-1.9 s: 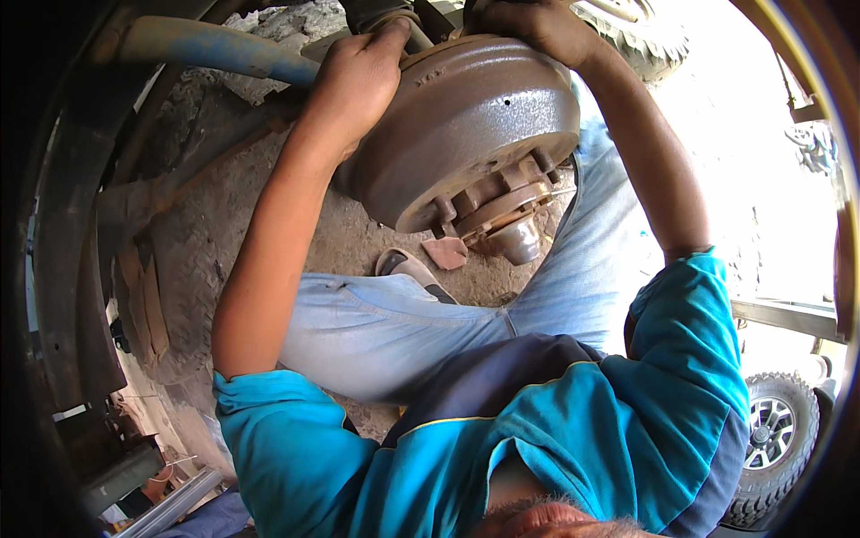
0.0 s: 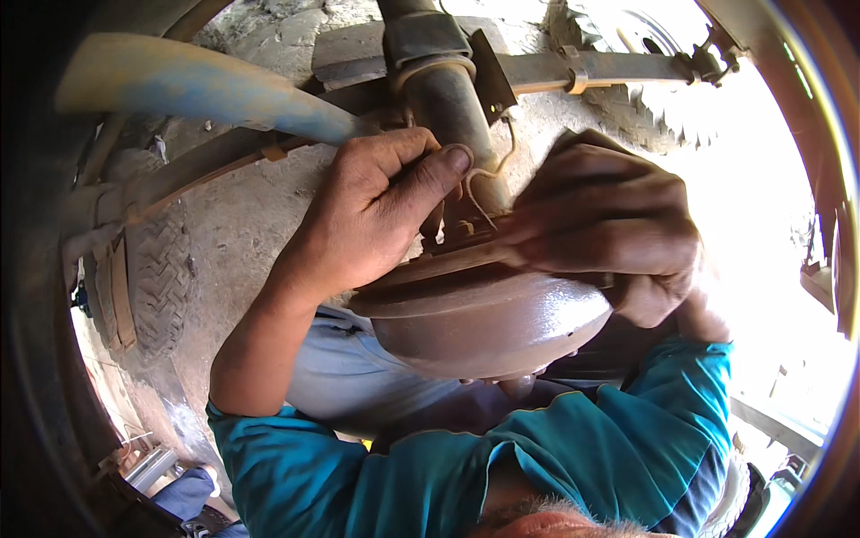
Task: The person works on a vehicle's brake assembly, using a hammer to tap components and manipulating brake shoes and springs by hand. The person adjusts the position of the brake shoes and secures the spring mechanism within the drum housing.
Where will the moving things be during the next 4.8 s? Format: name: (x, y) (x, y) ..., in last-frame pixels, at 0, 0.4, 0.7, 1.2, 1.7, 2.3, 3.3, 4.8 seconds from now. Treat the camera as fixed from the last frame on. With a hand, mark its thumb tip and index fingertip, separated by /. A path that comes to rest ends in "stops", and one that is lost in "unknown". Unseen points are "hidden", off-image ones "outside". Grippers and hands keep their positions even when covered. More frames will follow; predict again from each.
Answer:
folded piece of sandpaper: (567, 151) (586, 148) (557, 151) (570, 128) (429, 127) (406, 228) (396, 226) (454, 194)
left hand: (463, 157)/(449, 192) (456, 176)/(449, 198) (457, 170)/(467, 179) (442, 177)/(468, 129) (425, 142)/(416, 97) (442, 285)/(434, 198) (426, 277)/(427, 228) (481, 261)/(474, 209)
right hand: (608, 286)/(559, 259) (619, 261)/(563, 244) (583, 254)/(526, 251) (631, 112)/(570, 87) (540, 113)/(501, 36) (551, 120)/(509, 69) (563, 137)/(510, 91) (531, 150)/(495, 138)

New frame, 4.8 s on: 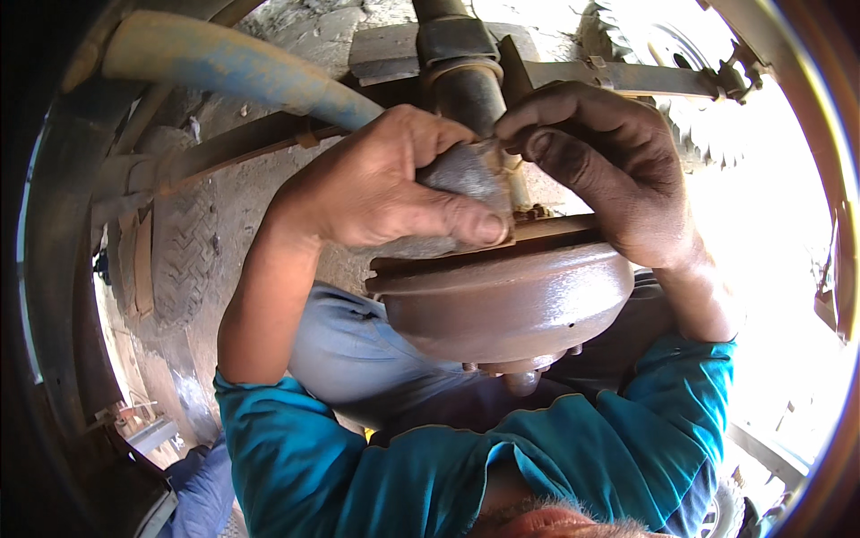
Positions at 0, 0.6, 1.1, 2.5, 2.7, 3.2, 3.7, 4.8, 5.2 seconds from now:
folded piece of sandpaper: (466, 186) (439, 201) (503, 189) (496, 159) (466, 181) (486, 171) (476, 154) (448, 146) (468, 143)
left hand: (488, 247)/(486, 201) (473, 257)/(466, 226) (525, 260)/(522, 218) (479, 213)/(510, 191) (473, 210)/(501, 178) (466, 226)/(515, 187) (464, 216)/(509, 183) (438, 203)/(478, 161) (459, 210)/(510, 175)
right hand: (535, 145)/(504, 134) (566, 141)/(528, 98) (575, 139)/(543, 89) (653, 177)/(635, 122) (658, 178)/(639, 124) (658, 180)/(637, 128) (654, 180)/(633, 131) (658, 179)/(630, 138) (656, 172)/(628, 131)

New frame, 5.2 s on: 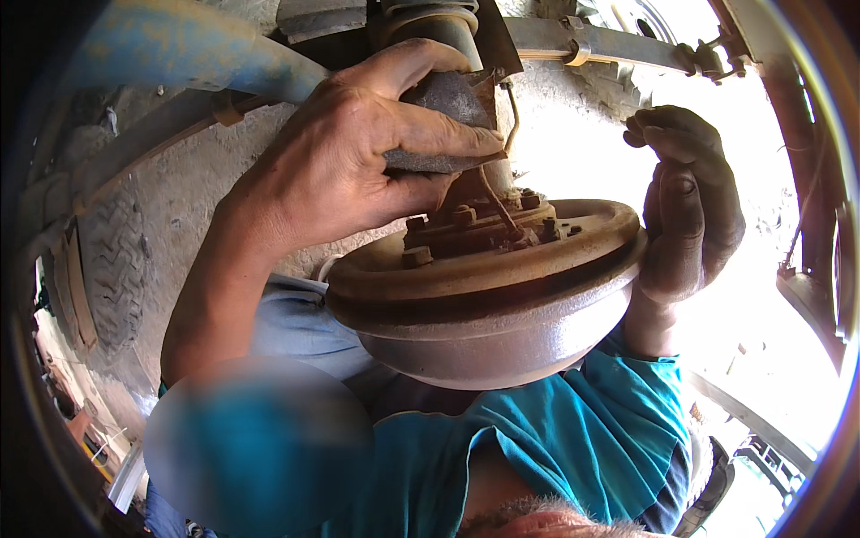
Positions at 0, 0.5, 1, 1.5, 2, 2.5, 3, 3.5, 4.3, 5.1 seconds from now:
folded piece of sandpaper: (446, 114) (457, 134) (481, 165) (486, 149) (483, 158) (488, 161) (483, 165) (480, 160) (444, 126) (416, 119)
left hand: (431, 198)/(505, 160) (434, 212)/(508, 173) (444, 243)/(531, 217) (445, 244)/(512, 204) (443, 257)/(529, 222) (440, 250)/(529, 228) (444, 252)/(528, 228) (444, 237)/(524, 214) (430, 185)/(491, 157) (402, 150)/(458, 119)
right hand: (684, 181)/(652, 125) (682, 186)/(651, 131) (682, 185)/(651, 136) (692, 184)/(657, 137) (689, 183)/(654, 137) (689, 181)/(657, 135) (687, 181)/(655, 136) (686, 179)/(655, 134) (678, 182)/(650, 136) (678, 189)/(641, 150)

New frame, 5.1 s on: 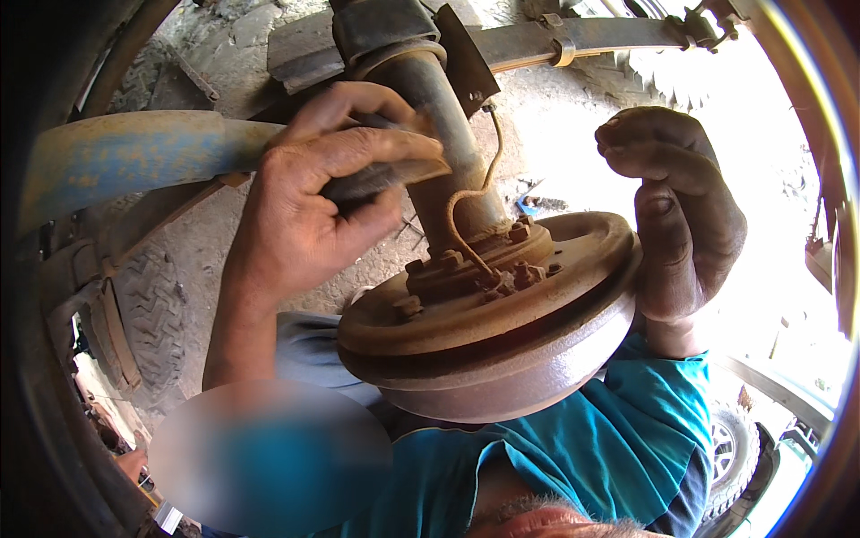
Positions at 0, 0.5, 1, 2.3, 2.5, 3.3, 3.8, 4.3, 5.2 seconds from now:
folded piece of sandpaper: (390, 169) (422, 184) (434, 160) (444, 177) (439, 178) (435, 154) (438, 179) (433, 175) (434, 186)
left hand: (383, 200)/(429, 161) (412, 244)/(467, 214) (425, 213)/(475, 177) (428, 237)/(484, 201) (427, 233)/(483, 204) (417, 203)/(473, 167) (422, 243)/(490, 196) (408, 218)/(475, 191) (420, 227)/(471, 200)
right hand: (658, 200)/(617, 159) (655, 198)/(614, 158) (650, 198)/(611, 164) (648, 194)/(613, 160) (645, 191)/(604, 158) (643, 193)/(603, 152) (640, 194)/(599, 157) (631, 186)/(599, 147) (624, 185)/(594, 144)

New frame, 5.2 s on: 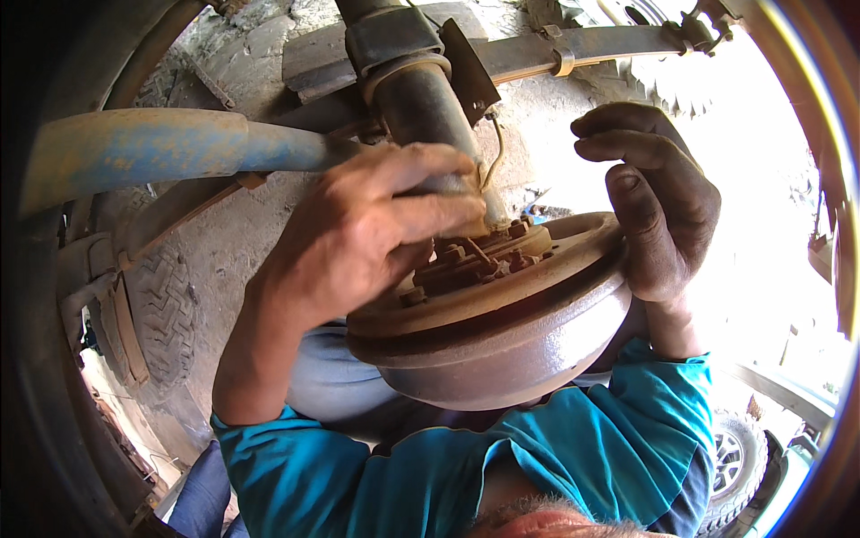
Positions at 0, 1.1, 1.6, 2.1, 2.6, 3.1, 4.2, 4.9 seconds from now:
folded piece of sandpaper: (441, 188) (443, 171) (405, 205) (409, 200) (430, 236) (406, 112) (531, 127) (519, 197)
left hand: (428, 227)/(475, 201) (424, 215)/(483, 185) (418, 241)/(447, 190) (413, 219)/(416, 193) (426, 260)/(442, 231) (407, 113)/(399, 89) (420, 165)/(413, 188) (425, 205)/(415, 217)
right hand: (613, 181)/(586, 145) (625, 187)/(584, 153) (620, 187)/(582, 152) (606, 171)/(576, 140) (605, 167)/(578, 139) (565, 143)/(535, 99) (534, 147)/(507, 124) (535, 196)/(490, 191)

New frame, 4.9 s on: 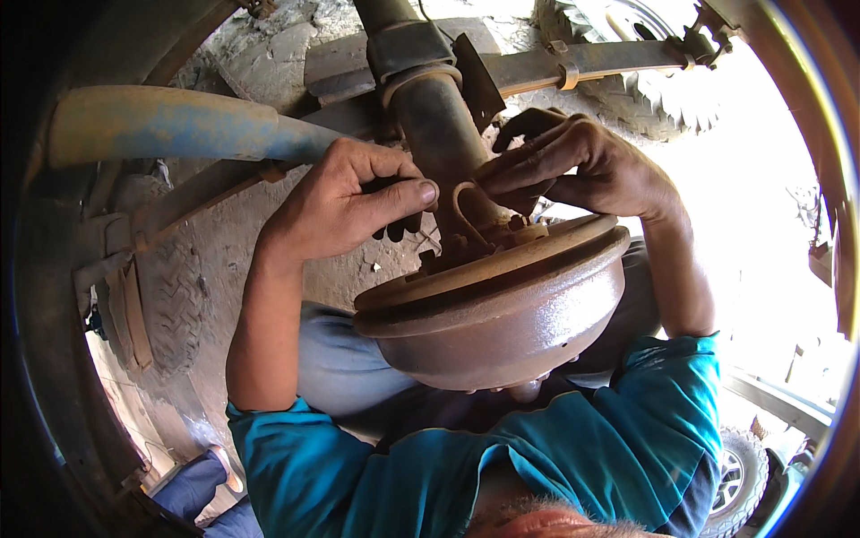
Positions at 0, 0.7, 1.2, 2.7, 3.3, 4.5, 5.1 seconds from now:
folded piece of sandpaper: (517, 192) (510, 183) (509, 185) (500, 187) (527, 143) (498, 144) (501, 138)
left hand: (431, 197)/(422, 210) (433, 188)/(429, 207) (432, 186)/(425, 206) (438, 212)/(434, 211) (412, 186)/(407, 184) (399, 203)/(399, 198) (388, 197)/(388, 192)
right hand: (532, 193)/(491, 186) (523, 189)/(481, 184) (528, 193)/(481, 184) (516, 192)/(475, 190) (516, 177)/(492, 142) (484, 189)/(475, 171) (484, 185)/(473, 164)

